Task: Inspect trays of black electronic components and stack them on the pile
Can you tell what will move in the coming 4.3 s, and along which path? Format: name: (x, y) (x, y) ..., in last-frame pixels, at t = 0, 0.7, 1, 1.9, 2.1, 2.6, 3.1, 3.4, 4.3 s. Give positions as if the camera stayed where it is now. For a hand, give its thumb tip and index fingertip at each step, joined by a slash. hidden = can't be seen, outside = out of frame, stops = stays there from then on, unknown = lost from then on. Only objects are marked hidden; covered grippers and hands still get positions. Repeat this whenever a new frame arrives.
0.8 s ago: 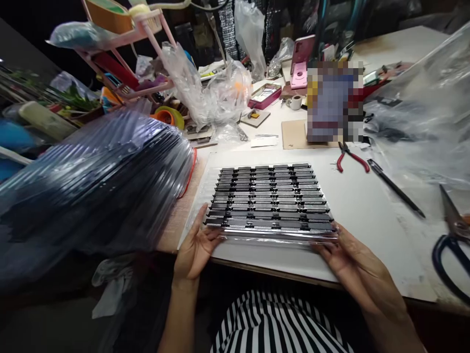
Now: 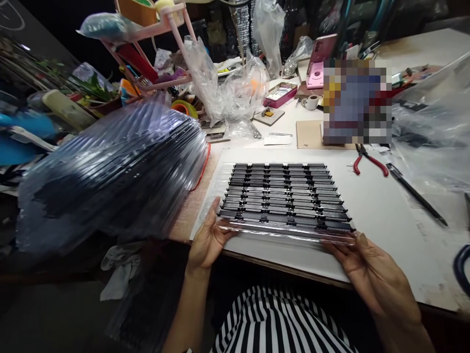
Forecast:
clear tray of black components: (283, 199) (282, 195) (283, 190) (283, 189) (276, 204) (270, 210) (269, 220) (286, 216) (284, 218)
left hand: (217, 213)/(219, 198) (205, 203)/(216, 193) (205, 199)/(218, 190) (207, 198)/(217, 194) (207, 201)/(216, 193) (230, 230)/(222, 213) (239, 191)/(232, 176) (284, 177)/(278, 161) (218, 207)/(217, 197)
right hand: (358, 233)/(341, 227) (374, 227)/(349, 227) (384, 225)/(355, 221) (386, 226)/(350, 230) (332, 263)/(309, 271) (346, 219)/(329, 215) (311, 278)/(290, 263) (241, 322)/(227, 276) (368, 225)/(364, 205)

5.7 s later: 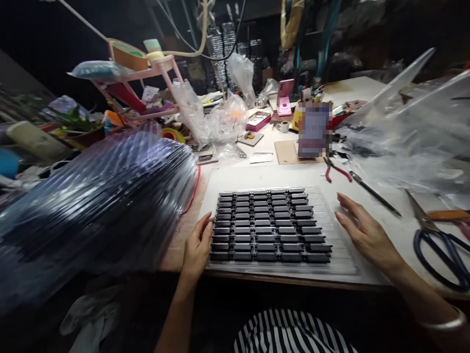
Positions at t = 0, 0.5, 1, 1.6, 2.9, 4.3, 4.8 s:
clear tray of black components: (270, 228) (276, 222) (276, 218) (279, 216) (279, 223) (284, 240) (284, 240)
clear ribbed plastic tray lid: hidden hidden hidden hidden hidden (89, 205) (217, 106)
left hand: (212, 222)/(211, 212) (209, 209)/(208, 196) (205, 209)/(200, 193) (207, 206)/(203, 194) (223, 224)/(219, 208) (99, 174)/(129, 164) (197, 216)/(187, 191)
right hand: (335, 211)/(335, 193) (340, 222)/(332, 201) (345, 220)/(338, 199) (349, 222)/(340, 201) (347, 230)/(341, 207) unknown

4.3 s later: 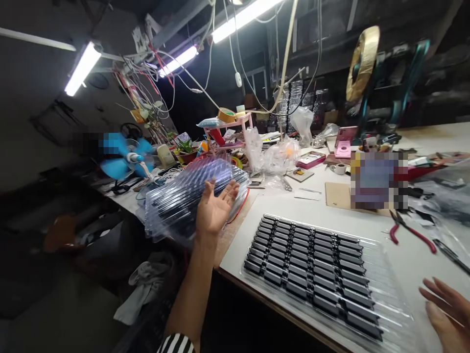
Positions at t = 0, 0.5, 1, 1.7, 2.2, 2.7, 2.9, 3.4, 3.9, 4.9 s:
clear tray of black components: (312, 270) (312, 270) (309, 272) (313, 269) (310, 260) (317, 264) (316, 262) (317, 264) (315, 268) (320, 265)
clear ribbed plastic tray lid: (198, 194) (276, 152) (317, 269) (317, 268) (314, 260) (320, 264) (319, 262) (319, 264) (317, 269) (322, 265)
left hand: (208, 180)/(218, 177) (246, 220)/(242, 202) (253, 246)/(256, 234) (261, 241)/(262, 228) (258, 238)/(261, 224) (292, 248)/(289, 222) (289, 237)/(286, 218) (284, 244)/(284, 226) (299, 240)/(298, 221) (292, 245)/(294, 227)

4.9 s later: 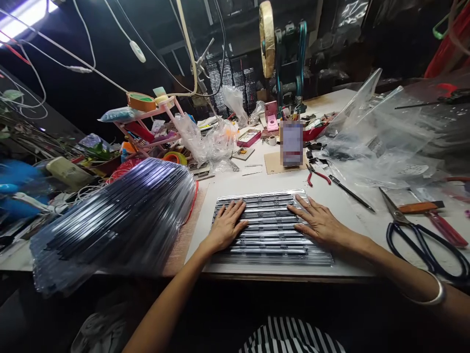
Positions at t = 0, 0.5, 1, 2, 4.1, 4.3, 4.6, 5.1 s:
clear tray of black components: (268, 228) (272, 273) (257, 226) (254, 229) (252, 231) (252, 231) (252, 231) (256, 228)
clear ribbed plastic tray lid: (270, 227) (275, 271) (261, 224) (260, 228) (269, 184) (270, 187) (256, 216) (261, 227)
left hand: (245, 223)/(244, 206) (195, 284)/(213, 260) (188, 223)/(198, 224) (206, 237)/(210, 225) (211, 209)/(218, 203) (202, 217)/(208, 208) (200, 238)/(201, 228) (209, 234)/(207, 221)
right hand: (295, 226)/(289, 207) (360, 278)/(328, 255) (338, 207)/(332, 208) (305, 217)/(304, 206) unknown

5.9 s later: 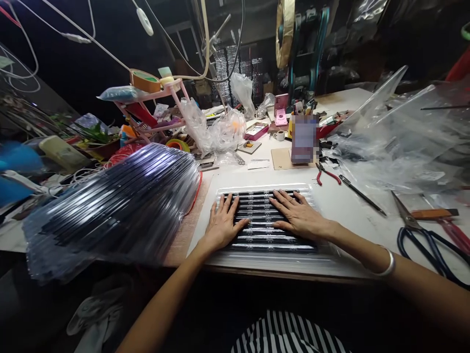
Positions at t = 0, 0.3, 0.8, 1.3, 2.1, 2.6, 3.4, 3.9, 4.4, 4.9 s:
clear tray of black components: (264, 222) (267, 224) (279, 264) (273, 220) (270, 228) (330, 274) outside outside outside outside
clear ribbed plastic tray lid: (267, 221) (269, 222) (282, 262) (273, 218) (270, 229) (319, 270) outside outside outside outside
left hand: (249, 217)/(239, 196) (221, 222)/(222, 208) (210, 270)/(218, 250) (217, 195)/(217, 207) (237, 220)/(233, 204) unknown

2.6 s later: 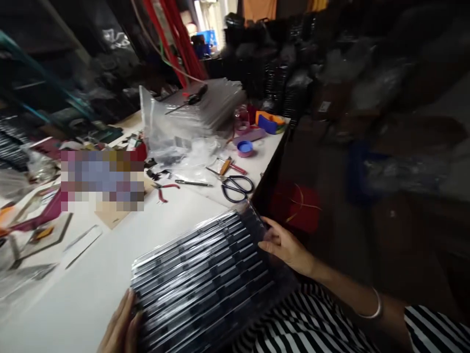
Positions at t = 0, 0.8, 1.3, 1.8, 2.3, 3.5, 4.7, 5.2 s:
clear tray of black components: (206, 284) (295, 208) (294, 208) (293, 205) (292, 207) (292, 207) (293, 204) (293, 204)
clear ribbed plastic tray lid: (209, 282) (294, 209) (294, 209) (293, 206) (292, 207) (292, 207) (293, 204) (293, 204)
yellow tying strap: (301, 203) (301, 203) (301, 203) (301, 203) (301, 203) hidden (320, 203) (321, 208)
right hand: (259, 245)/(256, 222) (297, 179)/(297, 177) (294, 180)/(294, 180) (291, 175)/(292, 173) (294, 176)/(296, 173) (291, 190)/(290, 182) (322, 205)/(322, 205) (322, 205)/(322, 205)

